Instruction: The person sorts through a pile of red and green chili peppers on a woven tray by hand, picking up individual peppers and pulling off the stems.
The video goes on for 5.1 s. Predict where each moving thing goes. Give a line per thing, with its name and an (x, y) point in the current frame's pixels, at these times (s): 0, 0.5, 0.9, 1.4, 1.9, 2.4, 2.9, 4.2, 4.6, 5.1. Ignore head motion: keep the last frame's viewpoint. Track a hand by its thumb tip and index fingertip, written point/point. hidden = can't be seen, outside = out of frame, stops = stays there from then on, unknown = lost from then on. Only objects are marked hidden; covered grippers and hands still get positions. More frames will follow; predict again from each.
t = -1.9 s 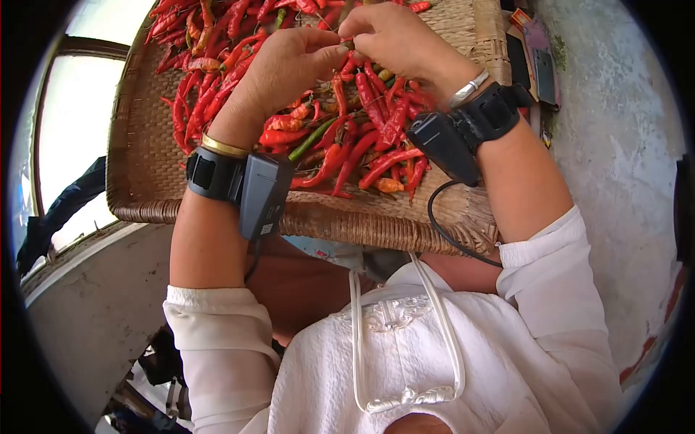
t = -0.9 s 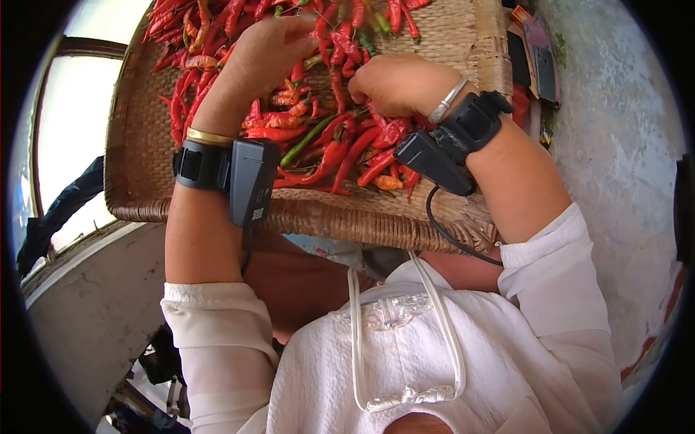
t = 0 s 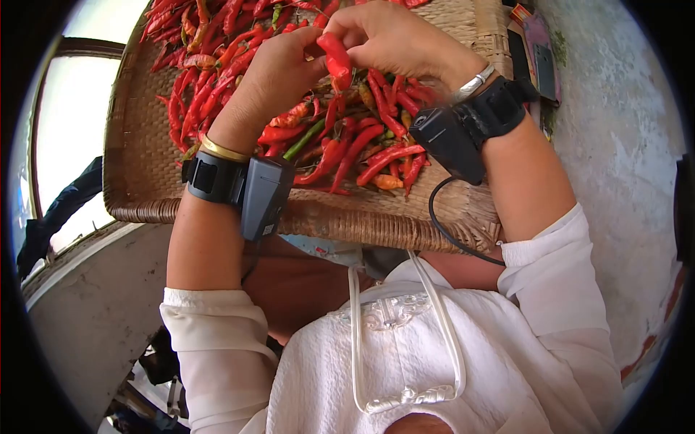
plump red chili pepper: (337, 59) (359, 33) (367, 48) (363, 22) stops
red chili pepper: hidden hidden hidden hidden (375, 98) (365, 65) (344, 53) hidden hidden hidden
long red chili pepper: hidden hidden hidden hidden hidden hidden hidden (350, 56) (339, 4) (312, 14)
left hand: (337, 65)/(334, 46) (339, 85)/(338, 81) (331, 77)/(328, 72) (339, 62)/(327, 62) (333, 58)/(320, 52) (323, 41)/(317, 34) (362, 67)/(349, 70) (342, 51)/(347, 52) (322, 59)/(312, 46) (256, 72)/(248, 53)
right hand: (344, 57)/(327, 46) (351, 5)/(358, 22) (355, 36)/(380, 40) (378, 83)/(380, 71) (393, 112)/(390, 94) (343, 30)/(352, 38) (332, 21)/(338, 37) (357, 55)/(351, 51) outside outside/(335, 1)

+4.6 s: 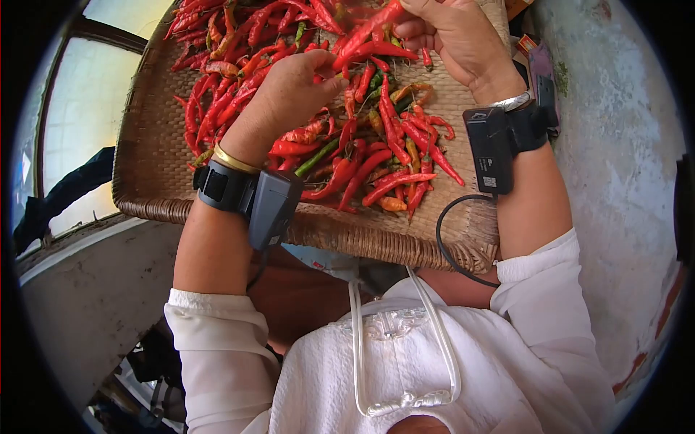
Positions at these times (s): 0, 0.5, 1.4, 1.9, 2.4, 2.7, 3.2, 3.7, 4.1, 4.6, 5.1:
long red chili pepper: (366, 34) (344, 41) stops
short red chili pepper: hidden hidden (325, 81) (357, 61) hidden hidden hidden hidden hidden hidden hidden
orange chili pepper: hidden hidden hidden hidden hidden (320, 73) (354, 64) hidden hidden hidden hidden
left hand: (344, 83)/(334, 69) (277, 87)/(271, 67) (323, 103)/(312, 103) (308, 74)/(302, 73) (314, 58)/(309, 66) (316, 33)/(318, 45) (343, 97)/(338, 77) (275, 107)/(264, 95) (298, 112)/(304, 104) (300, 89)/(308, 84) (293, 58)/(295, 46)
right hand: (398, 3)/(391, 4) (367, 28)/(362, 30) (337, 96)/(324, 77) (352, 78)/(368, 71) outside (321, 71)/(314, 67) (355, 27)/(356, 46) (360, 21)/(347, 29) (350, 123)/(331, 111) (326, 85)/(330, 77) outside

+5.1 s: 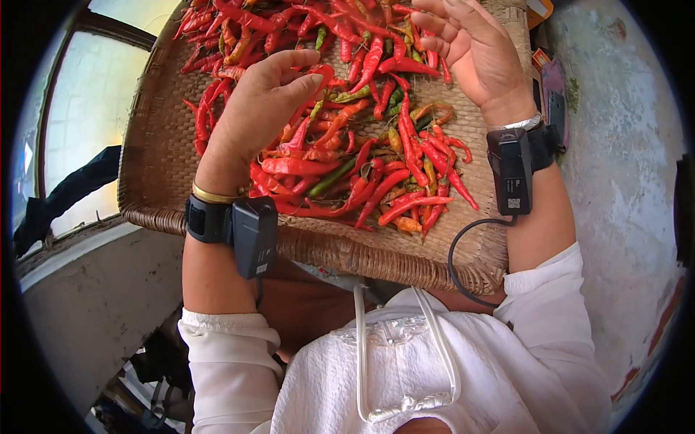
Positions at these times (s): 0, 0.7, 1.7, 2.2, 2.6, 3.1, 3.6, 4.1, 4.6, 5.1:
red chili pepper: (321, 75) (339, 32) hidden hidden hidden hidden hidden hidden hidden hidden
orange-red chili pepper: hidden hidden hidden hidden hidden hidden hidden (357, 121) (368, 56) hidden
left hand: (319, 74)/(319, 58) (319, 17)/(317, 3) (358, 133)/(366, 121) (321, 10)/outside (365, 120)/(365, 105) (359, 131)/(355, 124) (327, 163)/(320, 153) (346, 139)/(346, 126) (322, 132)/(316, 116) (320, 158)/(324, 148)
right hand: outside (382, 133)/(378, 113) (389, 115)/(387, 104) (398, 110)/(400, 103) (391, 134)/(378, 129) (403, 107)/(406, 100) (380, 79)/(378, 70) (361, 133)/(357, 119) (398, 56)/(393, 73) (364, 104)/(362, 91)

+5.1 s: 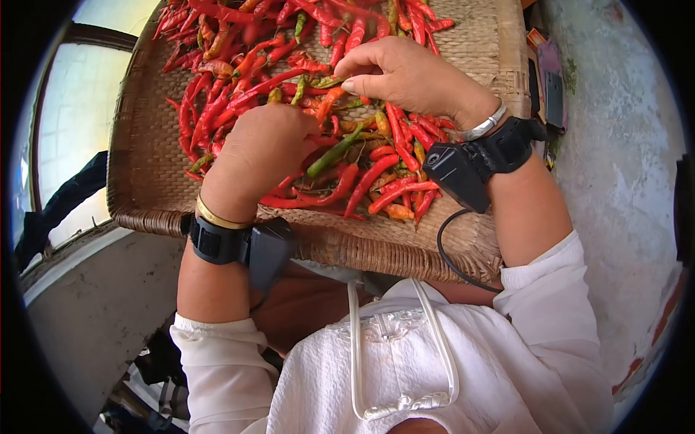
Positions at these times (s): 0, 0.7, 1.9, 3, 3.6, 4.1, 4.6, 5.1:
large red chili pepper: (317, 141) (343, 50) hidden hidden hidden hidden hidden hidden
slim red chili pepper: hidden hidden hidden (299, 86) (341, 90) hidden hidden hidden
left hand: (302, 147)/(306, 136) (309, 95)/(300, 76) (310, 47)/(317, 53) (279, 101)/(276, 94) (321, 93)/(319, 82) (318, 131)/(304, 120) (330, 139)/(314, 130) (336, 102)/(325, 97)
right hand: (343, 87)/(341, 74) (380, 42)/(384, 57) (333, 103)/(328, 95) (342, 85)/(340, 71) (346, 101)/(347, 101) (392, 1)/(387, 3) (353, 124)/(347, 106) (348, 123)/(344, 105)

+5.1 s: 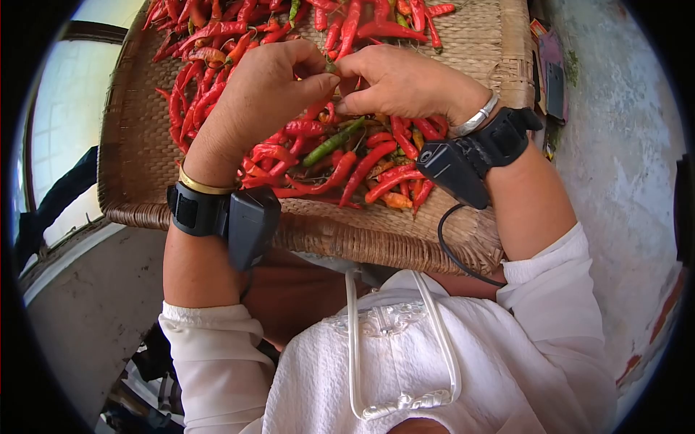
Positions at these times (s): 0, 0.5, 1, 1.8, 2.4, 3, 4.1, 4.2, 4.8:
green chili pepper: (332, 143) (332, 143) (332, 143) (327, 148) (360, 11) hidden hidden hidden outside
red chili pepper: (318, 106) (358, 13) hidden hidden hidden hidden hidden hidden hidden
curved red chili pepper: (340, 173) (340, 173) (340, 173) (340, 173) (340, 173) (340, 173) hidden hidden (378, 107)
left hand: (329, 84)/(318, 81) (333, 77)/(323, 65) (322, 140)/(328, 129) (320, 102)/(324, 92) (284, 14)/(290, 5) (311, 19)/(325, 12) (365, 170)/(346, 154) (369, 172)/(350, 154) (368, 129)/(358, 125)
right hand: (342, 107)/(338, 89) outside (363, 127)/(353, 113) (370, 137)/(367, 127) outside/(421, 7) (353, 56)/(352, 67) (390, 106)/(383, 88) (389, 114)/(379, 94) (396, 124)/(397, 107)

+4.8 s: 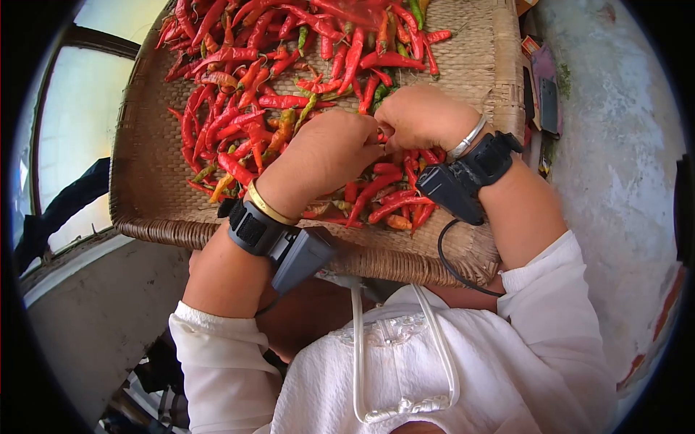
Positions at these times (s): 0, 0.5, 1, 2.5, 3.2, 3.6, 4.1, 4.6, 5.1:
curved red chili pepper: (381, 133) (361, 109) hidden hidden hidden hidden hidden hidden hidden
long red chili pepper: hidden hidden hidden hidden hidden (337, 108) (366, 92) outside outside
left hand: (372, 155)/(363, 151) (349, 72)/(342, 79) (327, 14)/(326, 10) (371, 100)/(363, 87) (285, 126)/(269, 123) (325, 98)/(326, 85) (276, 148)/(268, 135) (255, 127)/(257, 121) (315, 112)/(326, 98)
right hand: (397, 149)/(397, 132) (402, 138)/(396, 128) (384, 123)/(395, 116) (368, 50)/(364, 59) (361, 48)/(349, 52) (342, 131)/(325, 106) (357, 99)/(371, 110) (361, 46)/(350, 48) (335, 113)/(314, 86)

